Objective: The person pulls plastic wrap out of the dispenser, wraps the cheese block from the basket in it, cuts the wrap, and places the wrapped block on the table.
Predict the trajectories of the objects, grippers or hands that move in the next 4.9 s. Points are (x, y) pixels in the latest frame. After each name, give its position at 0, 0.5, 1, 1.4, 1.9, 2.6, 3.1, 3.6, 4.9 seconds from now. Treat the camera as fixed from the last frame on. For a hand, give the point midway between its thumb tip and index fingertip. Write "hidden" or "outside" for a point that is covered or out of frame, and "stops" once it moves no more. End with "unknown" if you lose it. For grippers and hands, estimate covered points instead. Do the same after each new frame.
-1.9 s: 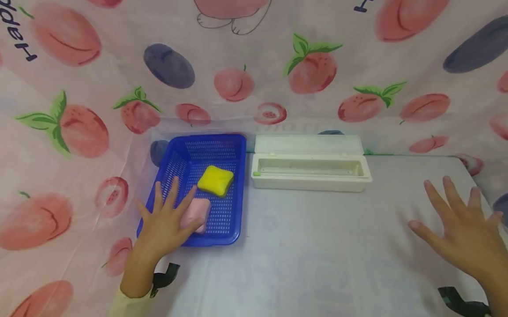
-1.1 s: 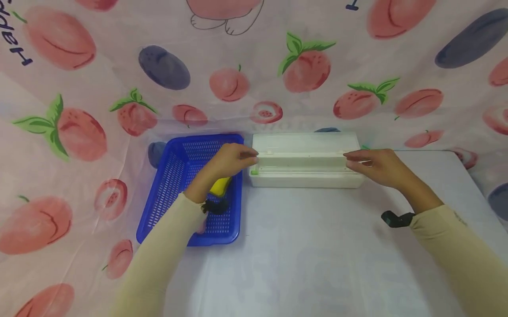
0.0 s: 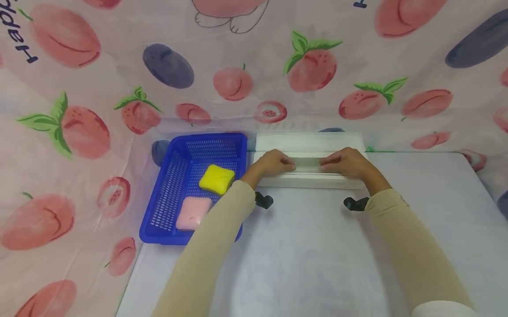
clear plastic wrap sheet: (308, 166) (309, 165) (309, 164) (309, 163) (314, 163) (311, 164) (312, 157) (309, 150) (314, 132)
left hand: (296, 167) (297, 167) (295, 169) (295, 165) (293, 163) (279, 158) (277, 149) (272, 147) (276, 109)
right hand: (321, 166) (323, 165) (324, 161) (325, 161) (337, 164) (343, 163) (350, 153) (346, 142) (364, 115)

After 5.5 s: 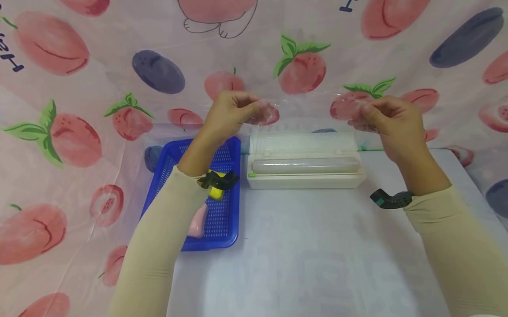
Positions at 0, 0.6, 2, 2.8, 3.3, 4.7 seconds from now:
clear plastic wrap sheet: (306, 129) (308, 121) (319, 212) (313, 235) (310, 234) (309, 234)
left hand: (269, 104) (268, 95) (280, 252) (277, 283) (275, 289) (257, 269)
right hand: (361, 106) (371, 99) (391, 229) (368, 271) (358, 277) (367, 264)

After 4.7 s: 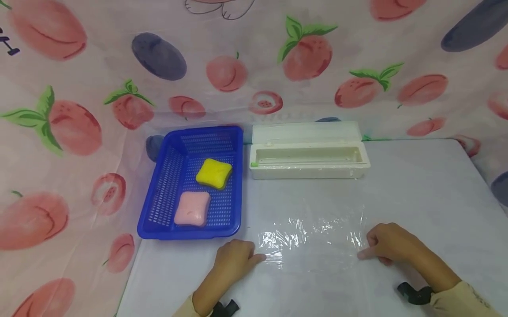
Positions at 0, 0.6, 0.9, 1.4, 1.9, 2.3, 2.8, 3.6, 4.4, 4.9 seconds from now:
pink cheese block: (192, 208) (192, 208) (192, 208) (192, 208) (192, 208) (192, 208) (193, 208) (192, 209) (192, 212) (201, 187)
left hand: (259, 258) (259, 265) (227, 237) (180, 211) (179, 203) (186, 202) (190, 206) (189, 203) (190, 202) (186, 184)
right hand: (369, 255) (368, 255) (368, 255) (366, 254) (354, 236) (354, 240) stops

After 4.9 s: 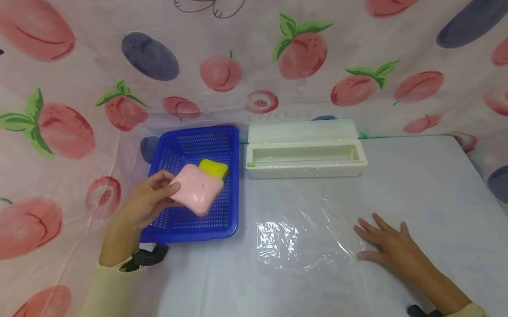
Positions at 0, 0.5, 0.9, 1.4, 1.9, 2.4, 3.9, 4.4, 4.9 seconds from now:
pink cheese block: (197, 189) (283, 211) (311, 219) (311, 221) (311, 228) (310, 226) stops
clear plastic wrap sheet: (306, 227) (306, 227) (306, 227) (306, 227) (306, 227) (306, 227) (311, 216) stops
left hand: (182, 186) (269, 215) (299, 228) (299, 230) (299, 236) (289, 245) (273, 231) (288, 232) (302, 234)
right hand: (355, 241) (355, 241) (355, 240) (355, 240) (355, 240) (358, 238) (355, 237) (337, 229) (322, 235)

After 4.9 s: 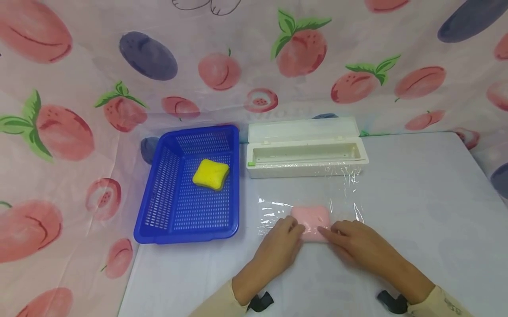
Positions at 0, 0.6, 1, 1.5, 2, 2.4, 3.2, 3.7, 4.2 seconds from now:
pink cheese block: (310, 223) (310, 221) (310, 214) (308, 198) (307, 187) (305, 185) stops
clear plastic wrap sheet: (310, 215) (310, 214) (310, 208) (308, 195) (306, 187) stops
left hand: (303, 234) (301, 227) (301, 213) (295, 196) (291, 179) (291, 178) (250, 168) stops
right hand: (323, 234) (323, 229) (324, 213) (317, 197) (320, 179) (320, 175) (261, 160) (256, 163) (263, 163)

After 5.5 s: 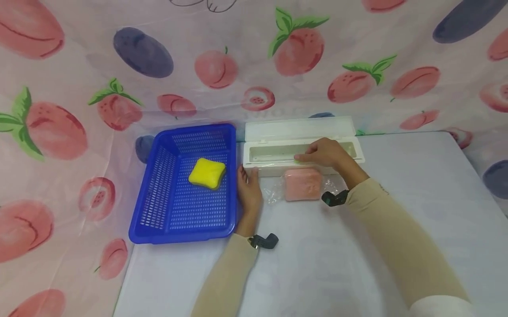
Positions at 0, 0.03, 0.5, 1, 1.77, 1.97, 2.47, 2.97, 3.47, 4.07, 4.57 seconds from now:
pink cheese block: (302, 185) (302, 185) (302, 185) (302, 185) (302, 185) (302, 185) (304, 183) (304, 209) (309, 214) (314, 222) (312, 211)
clear plastic wrap sheet: (302, 186) (302, 186) (302, 186) (302, 186) (302, 186) (302, 186) (305, 184) (303, 211) (307, 213) (310, 225) (311, 215)
green slide cutter: (298, 160) (299, 161) (321, 161) (347, 160) (359, 158) stops
left hand: (250, 165) (250, 165) (250, 166) (250, 166) (250, 169) (259, 173) (286, 181) (283, 199) (295, 198) (296, 225) (299, 219)
right hand: (304, 160) (303, 161) (320, 158) (347, 159) unknown

